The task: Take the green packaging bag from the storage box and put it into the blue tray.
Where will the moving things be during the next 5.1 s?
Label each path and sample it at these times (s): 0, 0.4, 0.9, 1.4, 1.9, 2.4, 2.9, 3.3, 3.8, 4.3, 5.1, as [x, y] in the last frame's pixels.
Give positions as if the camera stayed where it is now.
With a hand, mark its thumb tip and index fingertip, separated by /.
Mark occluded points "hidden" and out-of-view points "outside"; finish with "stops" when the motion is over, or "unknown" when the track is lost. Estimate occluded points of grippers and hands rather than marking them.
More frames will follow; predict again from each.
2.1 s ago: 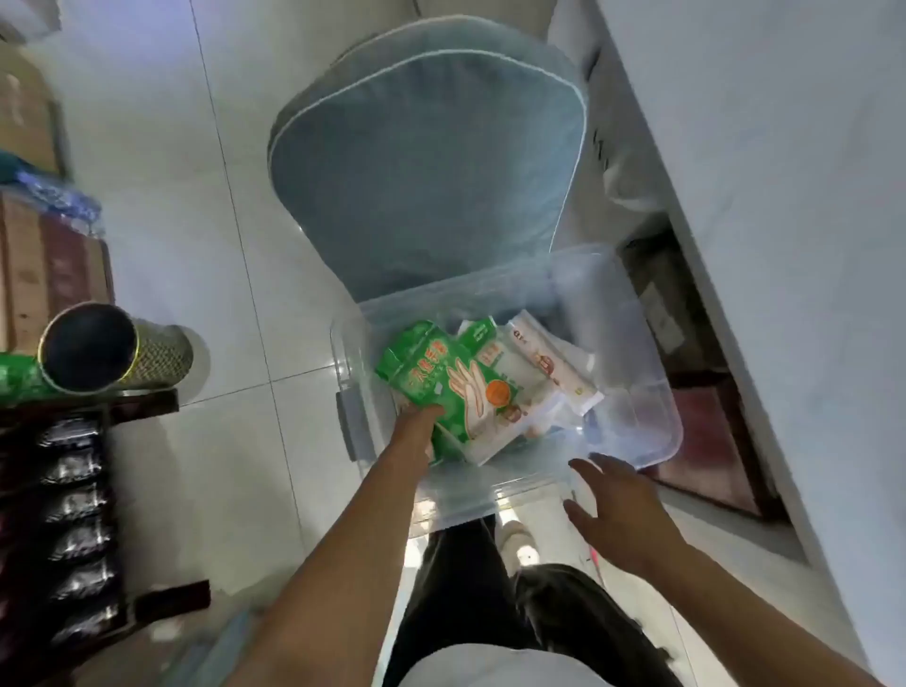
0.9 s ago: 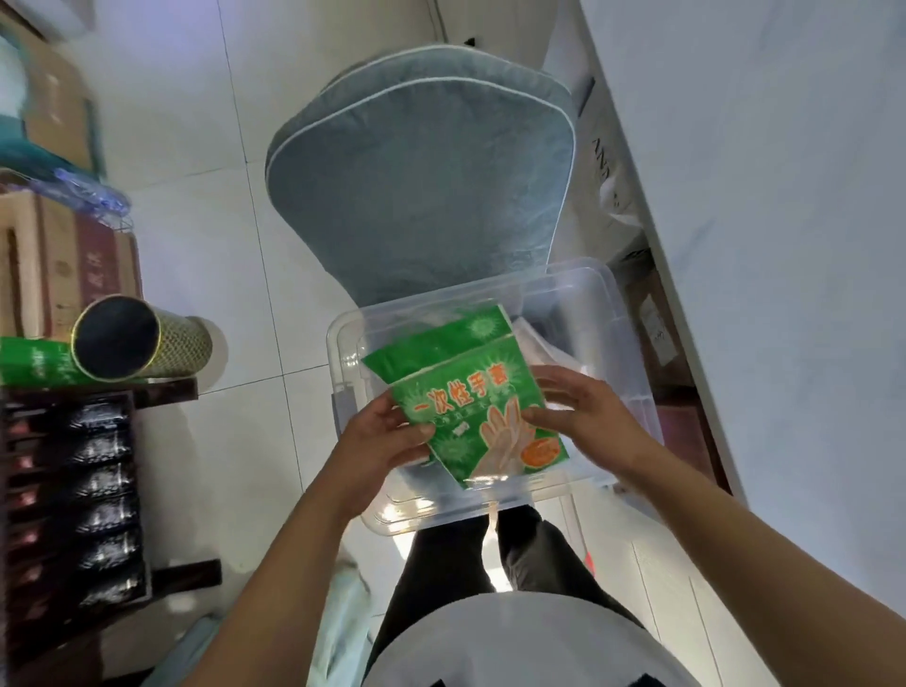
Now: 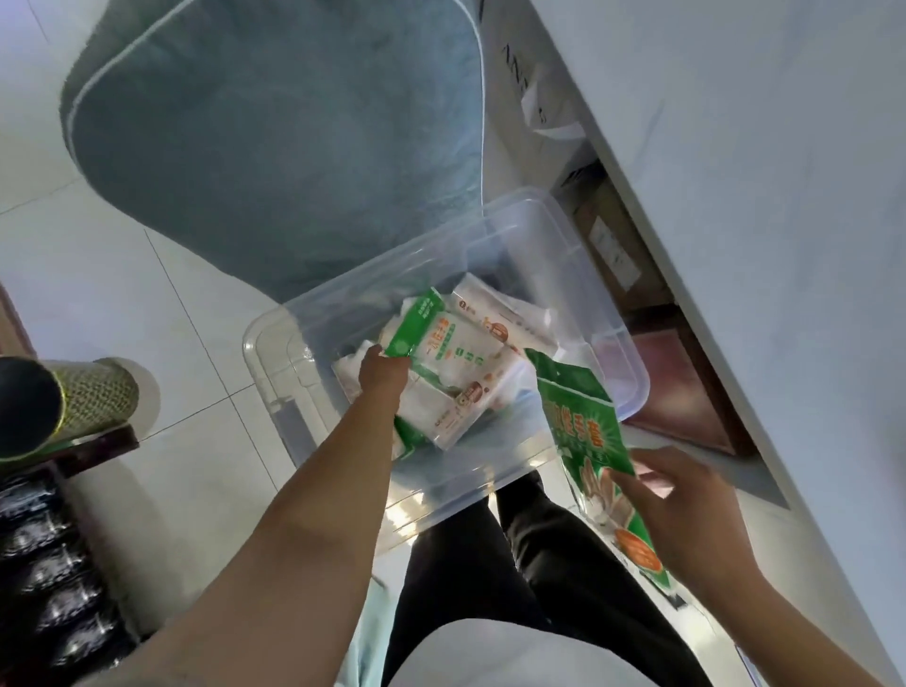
green disposable glove packet: [595, 460] [591, 446] [603, 451] outside hidden hidden hidden hidden outside outside hidden
green disposable glove packet: [446, 344] [458, 347] [458, 355] [587, 442] outside outside outside outside outside outside outside
left hand: [409, 357]/[389, 353] [390, 348]/[387, 344] [416, 388]/[418, 381] [480, 443]/[473, 434] outside outside/[882, 268] outside outside outside outside outside
right hand: [608, 475]/[609, 464] [608, 478]/[613, 463] [621, 471]/[616, 458] outside unknown

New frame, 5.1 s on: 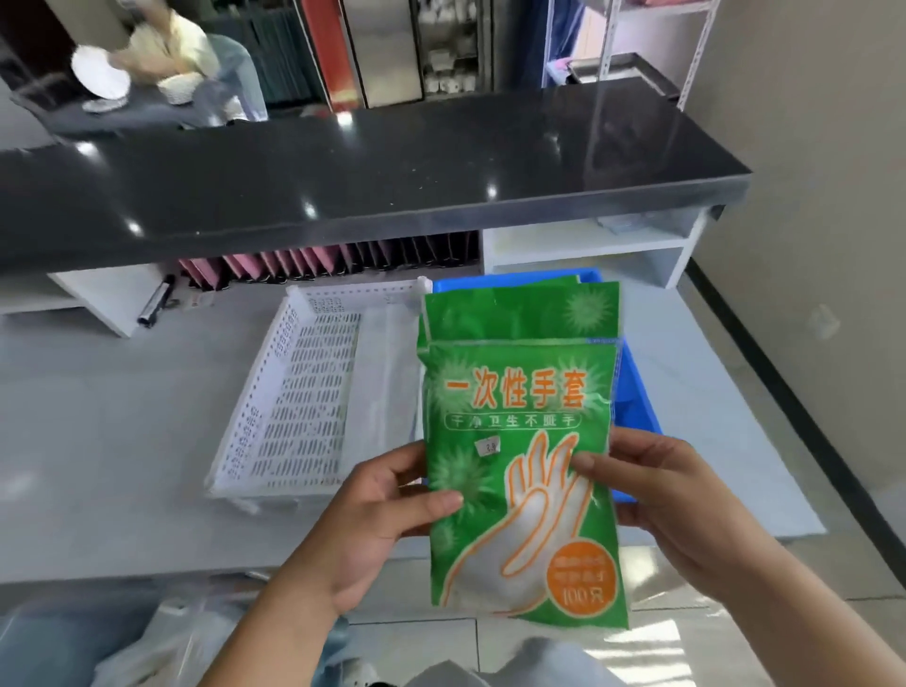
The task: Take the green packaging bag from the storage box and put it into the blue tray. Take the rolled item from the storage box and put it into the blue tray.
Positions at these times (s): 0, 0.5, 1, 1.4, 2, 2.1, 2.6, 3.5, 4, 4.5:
green disposable glove packet: [524, 453] [568, 410] [533, 319] [543, 257] [497, 326] [501, 326] [514, 286] stops
green disposable glove packet: [428, 425] [474, 379] [431, 254] [514, 221] [484, 310] [489, 310] [506, 249] hidden hidden hidden
left hand: [462, 500]/[469, 449] [519, 450]/[520, 407] [465, 372]/[469, 324] [431, 385]/[421, 336] [429, 401]/[427, 355] [429, 401]/[430, 356] [431, 401]/[432, 358] [440, 462]/[402, 414] [327, 623]/[268, 570] outside
right hand: [574, 462]/[553, 443] [629, 442]/[600, 413] [562, 345]/[550, 331] [592, 240]/[573, 226] [544, 292]/[519, 291] [547, 290]/[525, 291] [522, 305]/[523, 281] [496, 414]/[479, 380] [343, 579]/[328, 519] outside

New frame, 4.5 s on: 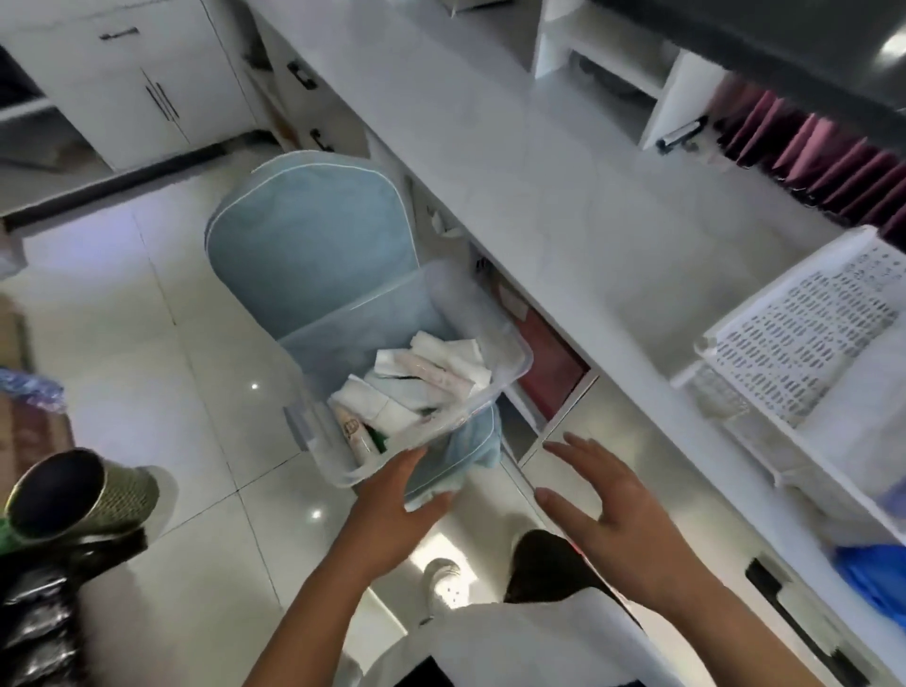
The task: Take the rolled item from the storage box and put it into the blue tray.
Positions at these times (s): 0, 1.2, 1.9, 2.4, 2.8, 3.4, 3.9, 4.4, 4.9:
white roll with printed label: [432, 374] [416, 351] [419, 308] [416, 278] [487, 284] outside outside outside hidden
white roll with printed label: hidden [418, 408] [422, 410] [362, 324] [410, 288] [805, 391] outside outside outside
left hand: [456, 493]/[436, 444] [394, 435]/[386, 426] [394, 436]/[391, 429] [373, 366]/[365, 345] [415, 344]/[410, 315] [753, 469]/[758, 411] outside outside outside
right hand: [540, 495]/[539, 442] [431, 379]/[434, 359] [439, 350]/[439, 325] [429, 332]/[430, 300] [487, 354]/[502, 306] outside outside outside outside

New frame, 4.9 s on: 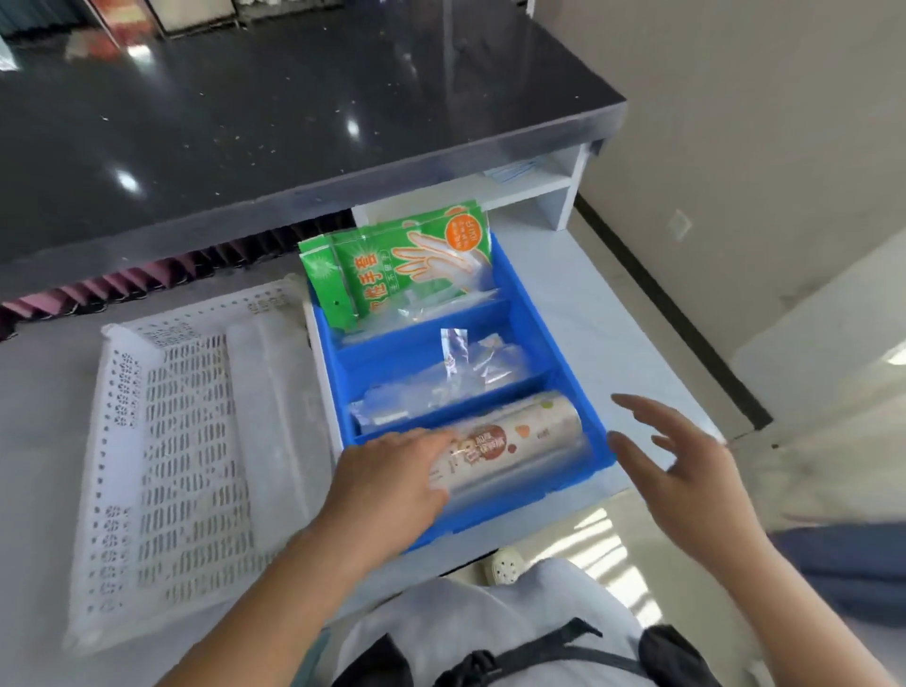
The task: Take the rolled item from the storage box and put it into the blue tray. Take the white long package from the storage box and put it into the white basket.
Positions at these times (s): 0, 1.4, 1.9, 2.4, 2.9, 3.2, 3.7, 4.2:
left hand: [451, 477]/[470, 410] [384, 651]/[306, 578] outside outside outside outside outside outside
right hand: [611, 441]/[609, 402] [427, 594]/[382, 542] outside outside outside outside outside outside

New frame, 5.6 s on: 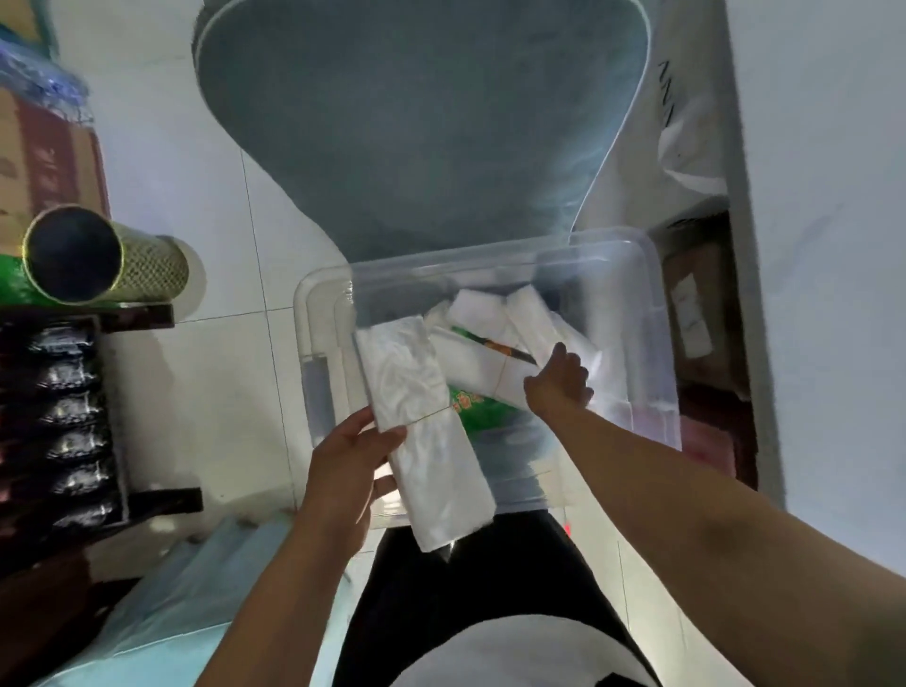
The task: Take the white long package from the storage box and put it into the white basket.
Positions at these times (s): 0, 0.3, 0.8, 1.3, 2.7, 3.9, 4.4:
bundle of white plastic bags: [425, 429] [445, 434] [407, 450] [299, 567] outside hidden outside
bundle of white plastic bags: [542, 331] [540, 331] [529, 340] [521, 460] outside outside outside
left hand: [402, 434]/[398, 407] [426, 442]/[418, 417] [386, 460]/[381, 432] [286, 550]/[291, 502] outside outside outside
right hand: [531, 381]/[558, 351] [529, 356]/[558, 340] [540, 365]/[545, 349] [458, 610]/[488, 531] outside unknown

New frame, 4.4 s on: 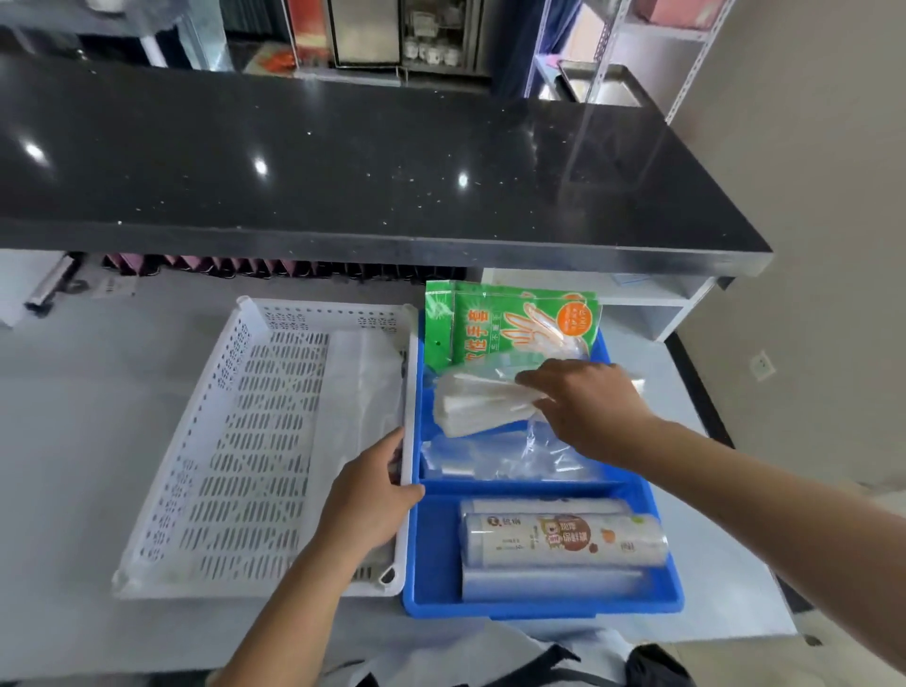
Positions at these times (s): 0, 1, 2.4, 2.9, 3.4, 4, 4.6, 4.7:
bundle of white plastic bags: [510, 411] [519, 428] [572, 437] hidden hidden hidden hidden hidden
bundle of white plastic bags: [517, 392] [508, 412] [492, 390] [492, 390] hidden hidden hidden hidden
left hand: [420, 484]/[414, 419] [420, 477]/[404, 420] [411, 685]/[328, 612] outside outside outside outside outside
right hand: [537, 400]/[511, 376] [559, 420]/[547, 398] [485, 653]/[436, 585] outside outside outside outside outside

